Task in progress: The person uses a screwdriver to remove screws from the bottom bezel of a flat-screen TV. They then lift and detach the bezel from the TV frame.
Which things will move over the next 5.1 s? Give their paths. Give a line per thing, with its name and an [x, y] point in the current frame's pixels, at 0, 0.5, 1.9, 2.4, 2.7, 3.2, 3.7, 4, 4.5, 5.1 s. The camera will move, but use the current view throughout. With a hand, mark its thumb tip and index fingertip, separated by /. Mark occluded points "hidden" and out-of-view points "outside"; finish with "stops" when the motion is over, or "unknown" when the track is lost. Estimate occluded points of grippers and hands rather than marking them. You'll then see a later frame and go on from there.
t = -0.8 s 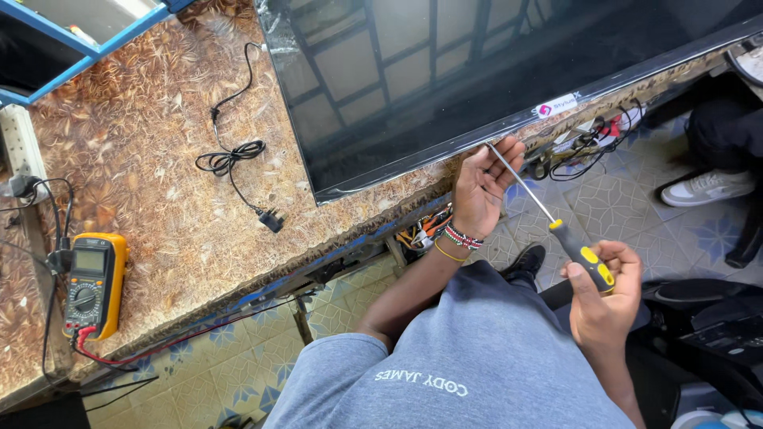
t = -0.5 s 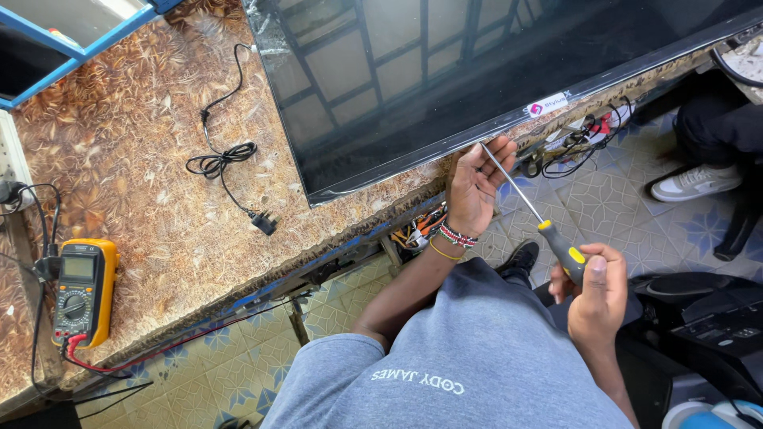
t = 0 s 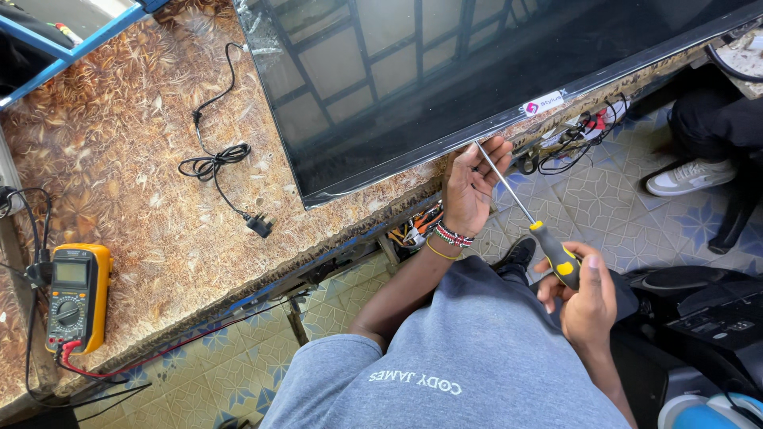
screwdriver with grey and yellow handle: [534, 223] [535, 224] [530, 224] [525, 228] [529, 228] [555, 227] [588, 208] [614, 121] [647, 78] [650, 88]
left hand: [474, 148]/[489, 146] [477, 148]/[484, 146] [481, 145]/[479, 140] [479, 146]/[484, 145] [475, 151]/[481, 147] [474, 150]/[474, 145] [471, 147]/[481, 143] [468, 163]/[471, 177] [458, 131]/[492, 145] [466, 129]/[510, 157]
right hand: [592, 255]/[562, 252] [549, 270]/[572, 249] [574, 258]/[556, 242] [531, 262]/[548, 235] [536, 263]/[551, 239] [561, 264]/[573, 239] [582, 225]/[591, 210] [653, 98]/[637, 80] [706, 50]/[680, 38] [703, 71]/[676, 50]

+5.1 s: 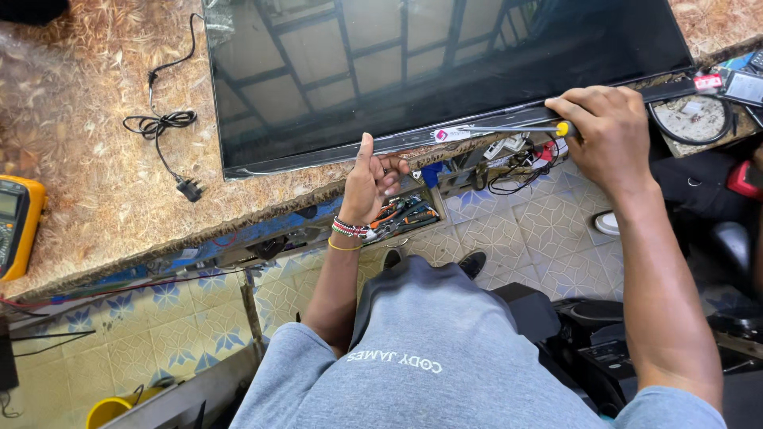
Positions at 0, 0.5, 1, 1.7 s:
screwdriver with grey and yellow handle: [531, 129] [558, 181] [606, 247] [602, 253]
long black TV bezel strip with logo sticker: [455, 133] [472, 177] [480, 209] [489, 185]
left hand: [367, 135]/[404, 167] [383, 166]/[392, 195] [401, 167]/[435, 185] [430, 159]/[434, 152]
right hand: [573, 123]/[549, 100] [593, 187]/[566, 158] [588, 251]/[586, 232] [575, 245]/[592, 224]

